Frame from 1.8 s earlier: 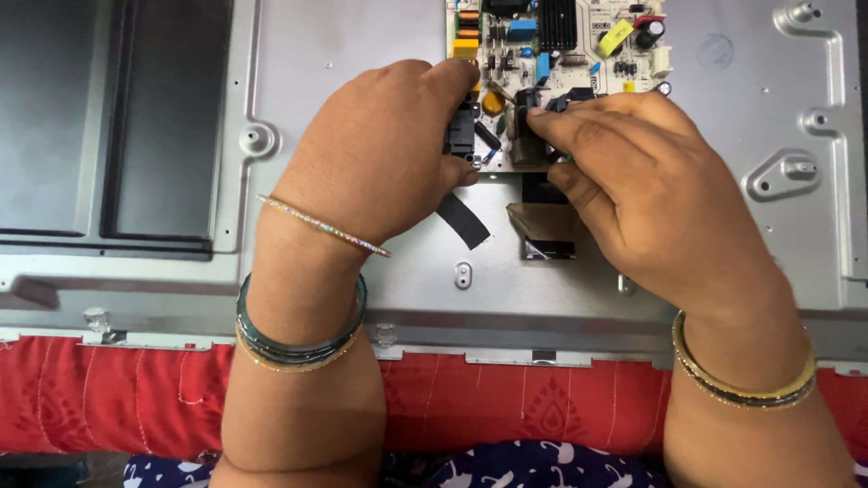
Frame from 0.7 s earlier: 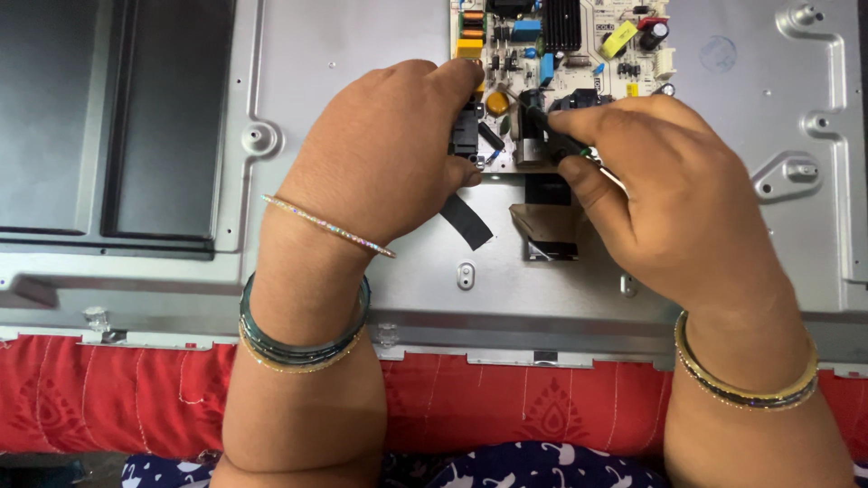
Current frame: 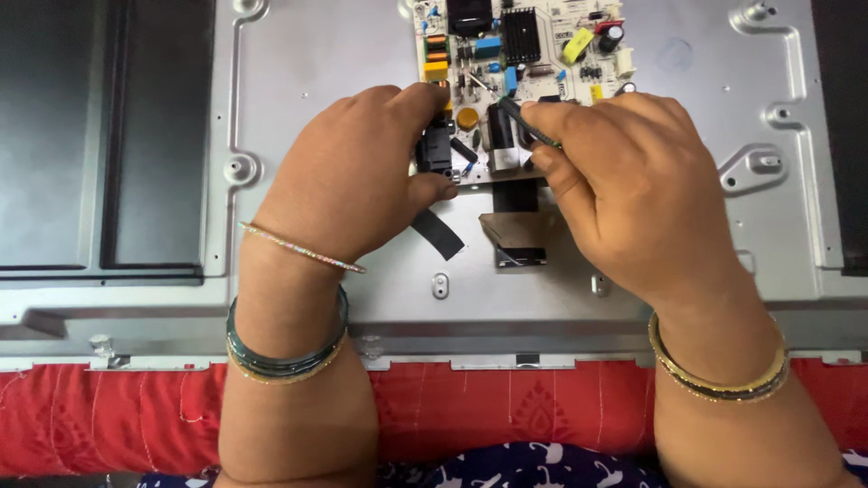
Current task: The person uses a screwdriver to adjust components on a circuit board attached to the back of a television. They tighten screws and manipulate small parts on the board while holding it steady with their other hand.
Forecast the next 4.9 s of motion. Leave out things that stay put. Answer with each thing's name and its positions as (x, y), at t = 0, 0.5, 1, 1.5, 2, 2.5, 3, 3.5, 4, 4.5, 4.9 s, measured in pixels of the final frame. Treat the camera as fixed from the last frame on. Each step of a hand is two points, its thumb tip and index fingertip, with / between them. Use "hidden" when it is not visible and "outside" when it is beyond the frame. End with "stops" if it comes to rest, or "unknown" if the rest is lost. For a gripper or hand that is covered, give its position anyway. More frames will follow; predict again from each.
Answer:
green and black screwdriver: (529, 125) (526, 124) (532, 117) (524, 124) (518, 125) (504, 130) (509, 131) (512, 134) (514, 133) (513, 136) (508, 149)
right hand: (531, 150)/(532, 121) (536, 150)/(534, 125) (539, 137)/(540, 119) (540, 146)/(537, 126) (533, 148)/(531, 127) (523, 164)/(517, 128) (520, 160)/(534, 151) (523, 162)/(530, 135) (525, 154)/(533, 133) (529, 157)/(531, 134) (511, 181)/(522, 151)

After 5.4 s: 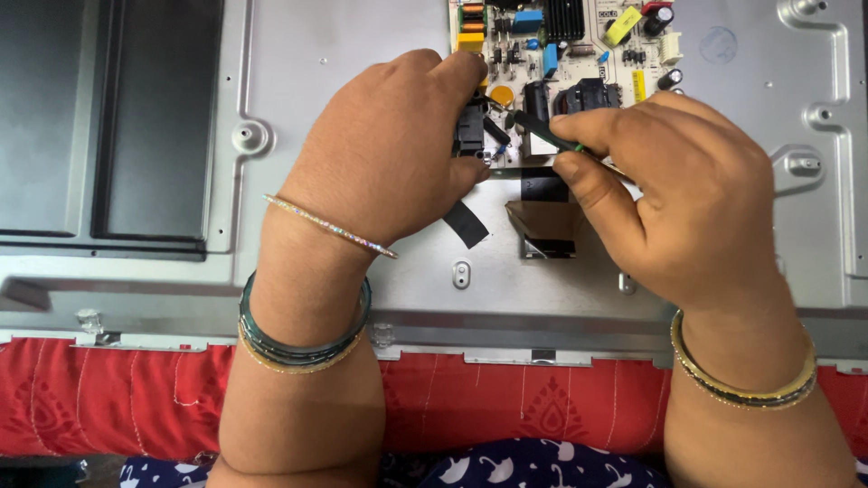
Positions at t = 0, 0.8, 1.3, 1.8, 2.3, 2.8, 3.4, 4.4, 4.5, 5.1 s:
green and black screwdriver: (552, 137) (542, 149) (541, 146) (524, 124) (575, 124) (554, 130) (532, 109) (529, 102) (529, 104) outside
left hand: (470, 168)/(462, 83) (468, 168)/(460, 86) (471, 163)/(463, 79) (476, 168)/(468, 83) (474, 165)/(466, 71) (477, 165)/(468, 65) (480, 166)/(471, 65) (486, 172)/(476, 85) (483, 171)/(470, 89) (498, 171)/(485, 37)
right hand: (547, 152)/(567, 134) (528, 175)/(536, 136) (533, 176)/(533, 132) (542, 178)/(540, 134) (563, 146)/(572, 101) (558, 157)/(560, 115) (547, 165)/(544, 133) (550, 155)/(539, 117) (550, 155)/(546, 116) (795, 65)/(774, 22)

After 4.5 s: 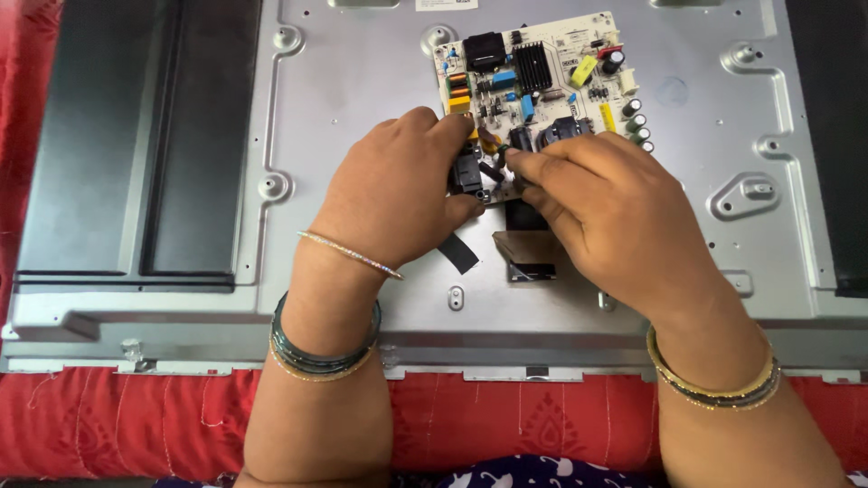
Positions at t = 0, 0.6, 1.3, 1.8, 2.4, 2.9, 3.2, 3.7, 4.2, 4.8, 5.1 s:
power supply circuit board: (541, 108) (548, 111) (542, 113) (533, 110) (529, 112) stops
green and black screwdriver: (505, 150) (731, 47) (646, 110) (642, 118) (695, 80) (653, 117) (629, 127) stops
left hand: (473, 208)/(458, 140) (485, 208)/(468, 98) (527, 200)/(491, 89) (511, 173)/(477, 79) (516, 218)/(499, 108) (582, 299)/(588, 187) (583, 300)/(581, 196) (579, 300)/(585, 190) (579, 301)/(585, 188) (580, 303)/(582, 196) (580, 304)/(582, 197)
right hand: (526, 191)/(519, 159) (717, 112)/(695, 80) (657, 129)/(652, 111) (617, 163)/(621, 136) (674, 131)/(664, 85) (669, 109)/(662, 94) (636, 123)/(639, 107) (634, 117)/(633, 104) (644, 115)/(639, 108) (655, 112)/(643, 109) (640, 121)/(635, 110)

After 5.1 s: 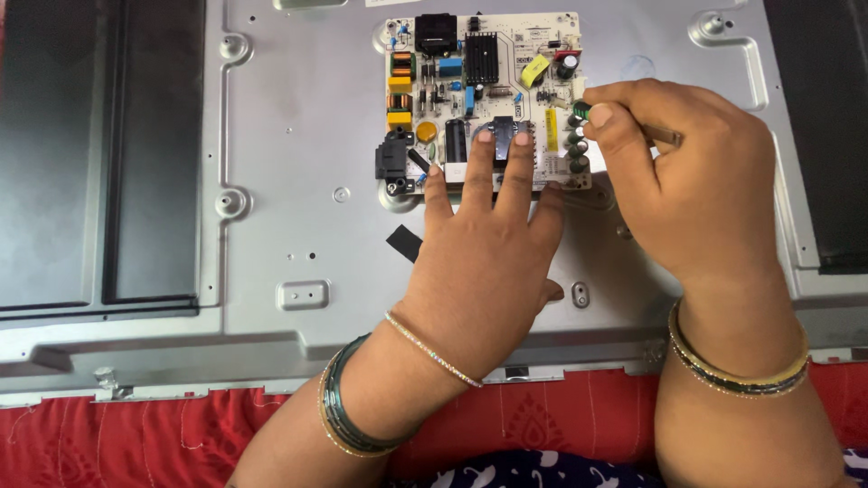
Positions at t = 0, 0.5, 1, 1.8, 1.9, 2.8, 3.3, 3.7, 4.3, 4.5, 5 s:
green and black screwdriver: (586, 111) (580, 109) (580, 117) (571, 124) (577, 126) (580, 134) (579, 137) (579, 138) (573, 131) stops
right hand: (602, 104)/(598, 93) (595, 103)/(597, 92) (587, 118)/(590, 105) (574, 128)/(577, 112) (573, 134)/(577, 116) (563, 143)/(569, 116) (558, 144)/(564, 117) (557, 148)/(566, 121) (561, 142)/(566, 115) (559, 148)/(566, 120) (556, 141)/(563, 114)

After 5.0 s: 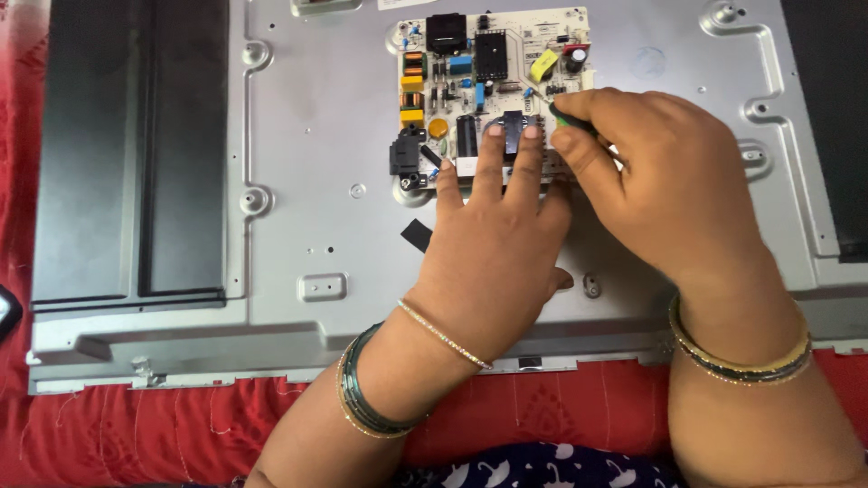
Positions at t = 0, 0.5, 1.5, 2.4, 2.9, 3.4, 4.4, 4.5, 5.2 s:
green and black screwdriver: (575, 122) (572, 124) (588, 118) (597, 121) (588, 108) (564, 123) (555, 127) stops
left hand: (561, 284)/(553, 189) (560, 284)/(555, 185) (562, 286)/(554, 185) (564, 286)/(557, 187) (564, 287)/(553, 190) (563, 286)/(553, 188) (564, 276)/(552, 176) (562, 283)/(552, 179) (453, 202)/(423, 109)
right hand: (557, 130)/(564, 103) (561, 135)/(568, 110) (581, 121)/(579, 99) (592, 134)/(582, 95) (601, 116)/(597, 93) (567, 127)/(567, 108) (557, 140)/(554, 113) (558, 142)/(551, 112) (561, 147)/(546, 115)

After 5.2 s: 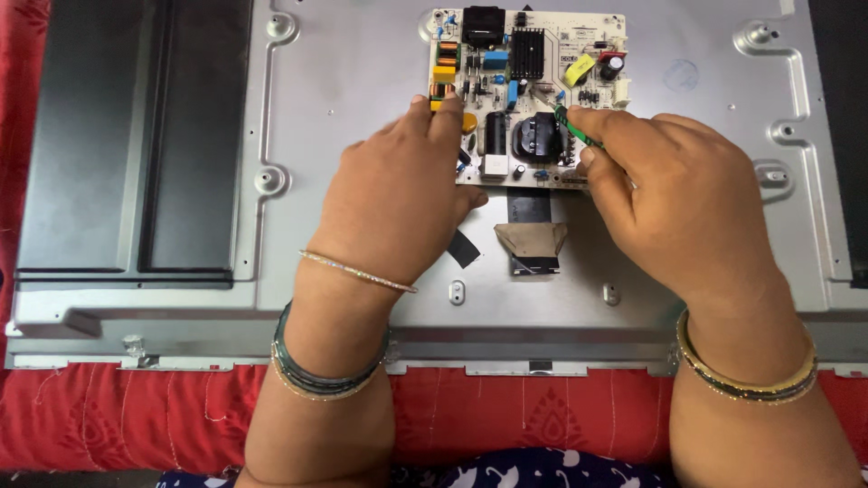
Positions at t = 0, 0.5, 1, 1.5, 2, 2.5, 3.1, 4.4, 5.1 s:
green and black screwdriver: (580, 133) (578, 132) (564, 141) (561, 149) (539, 140) (524, 132) (542, 124) (517, 94) (519, 97)
left hand: (472, 200)/(448, 103) (477, 200)/(450, 123) (482, 162)/(467, 149) stops
right hand: (590, 151)/(578, 118) (587, 151)/(582, 120) (577, 158)/(584, 142) (558, 168)/(568, 142) (558, 167)/(553, 137) (543, 163)/(535, 132) (557, 149)/(555, 118) (522, 111)/(523, 83) (524, 114)/(526, 89)

